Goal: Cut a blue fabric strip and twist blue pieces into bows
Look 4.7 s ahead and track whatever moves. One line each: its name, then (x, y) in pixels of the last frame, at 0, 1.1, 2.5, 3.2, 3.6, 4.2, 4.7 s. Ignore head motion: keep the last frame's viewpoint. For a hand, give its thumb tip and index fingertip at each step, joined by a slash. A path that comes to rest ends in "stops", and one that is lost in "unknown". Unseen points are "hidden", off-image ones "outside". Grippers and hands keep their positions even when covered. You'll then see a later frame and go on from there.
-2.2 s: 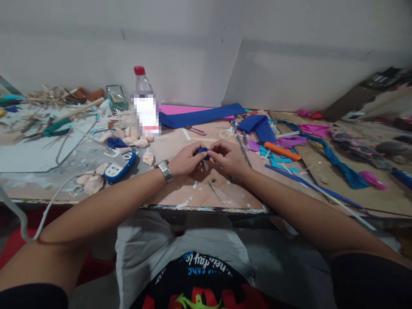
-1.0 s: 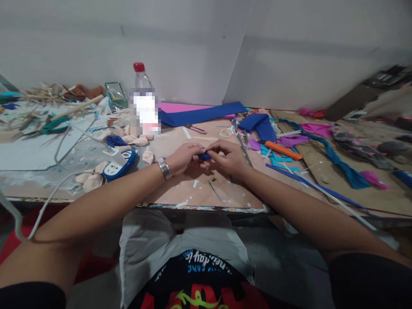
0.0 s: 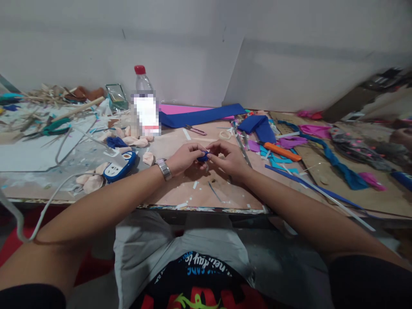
small twisted blue fabric piece: (203, 157) (200, 159) (201, 156) (202, 154) (202, 154) (203, 147) (203, 150)
left hand: (205, 153)/(206, 154) (209, 150)/(205, 155) (205, 155)/(206, 154) (208, 158)/(207, 153) (210, 161)/(209, 149) (210, 150)/(208, 146) (210, 150)/(208, 149)
right hand: (208, 155)/(207, 150) (206, 158)/(204, 159) (206, 154)/(206, 154) (206, 154)/(207, 155) (206, 154)/(206, 152) (208, 152)/(207, 148) (209, 151)/(209, 152)

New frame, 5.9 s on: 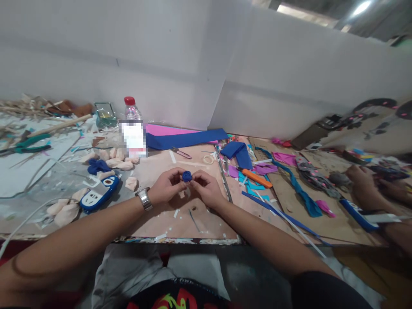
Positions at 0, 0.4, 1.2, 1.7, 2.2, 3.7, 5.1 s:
small twisted blue fabric piece: (187, 177) (189, 175) (192, 176) (192, 175) (193, 179) (193, 176) (91, 167)
left hand: (191, 183)/(189, 179) (189, 180)/(188, 178) (186, 175)/(185, 176) stops
right hand: (189, 182)/(190, 183) (183, 181)/(184, 179) (188, 180)/(190, 172) (189, 179)/(191, 172) (187, 183)/(188, 177) (186, 180)/(189, 176) (87, 173)/(86, 165)

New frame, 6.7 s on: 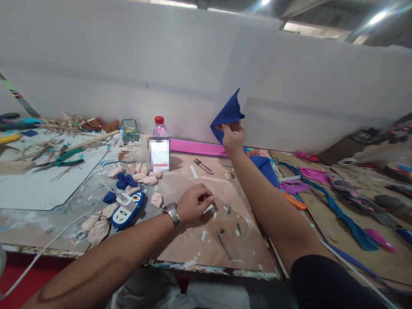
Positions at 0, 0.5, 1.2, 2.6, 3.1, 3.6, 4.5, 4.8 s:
long blue fabric strip: (226, 118) (224, 214) (219, 211) (216, 233) (278, 117) (205, 220) (207, 229) (207, 235)
pink thread snips: (203, 167) (203, 167) (203, 167) (203, 167) (203, 167) (204, 166) (205, 166) (221, 177)
left hand: (214, 198)/(213, 201) (203, 177)/(206, 182) (212, 188)/(201, 172) (205, 190)/(205, 177) (205, 184)/(204, 180) (204, 180)/(212, 184) (201, 187)/(200, 174) (202, 190)/(203, 175)
right hand: (224, 117)/(220, 114) (226, 233)/(215, 235) (216, 260)/(211, 265) (216, 189)/(220, 186) (257, 151)/(250, 152) (218, 208)/(211, 210) (204, 167)/(207, 171) (217, 166)/(212, 174)

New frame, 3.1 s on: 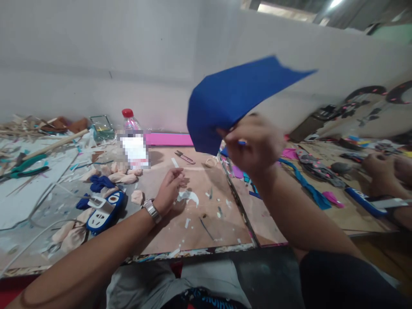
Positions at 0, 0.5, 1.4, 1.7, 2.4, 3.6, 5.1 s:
long blue fabric strip: (229, 96) (185, 208) (188, 215) (189, 221) (191, 225) (201, 204) (189, 181)
pink thread snips: (185, 158) (185, 157) (186, 156) (200, 165) (206, 169) hidden (215, 162)
left hand: (183, 174)/(183, 170) (183, 170)/(192, 172) (181, 177)/(181, 165) (181, 180)/(182, 165) (186, 175)/(192, 166) (186, 177)/(176, 163) (179, 172)/(173, 161)
right hand: (221, 135)/(216, 136) (199, 195)/(192, 197) (185, 157)/(188, 161) (195, 154)/(193, 163) (193, 171)/(193, 174) unknown

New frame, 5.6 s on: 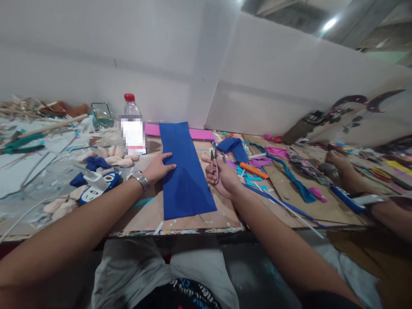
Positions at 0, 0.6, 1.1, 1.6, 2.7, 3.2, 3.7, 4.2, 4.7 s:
pink thread snips: (215, 167) (206, 252) (203, 244) (203, 247) (204, 242) stops
left hand: (177, 165)/(175, 153) (182, 174)/(177, 153) (181, 173)/(179, 159) (180, 171)/(180, 158) (181, 172)/(181, 160) stops
right hand: (214, 154)/(203, 160) (205, 237)/(191, 241) (202, 225)/(187, 240) (201, 228)/(188, 240) (202, 223)/(192, 234) (199, 224)/(190, 234) (199, 224)/(191, 236) stops

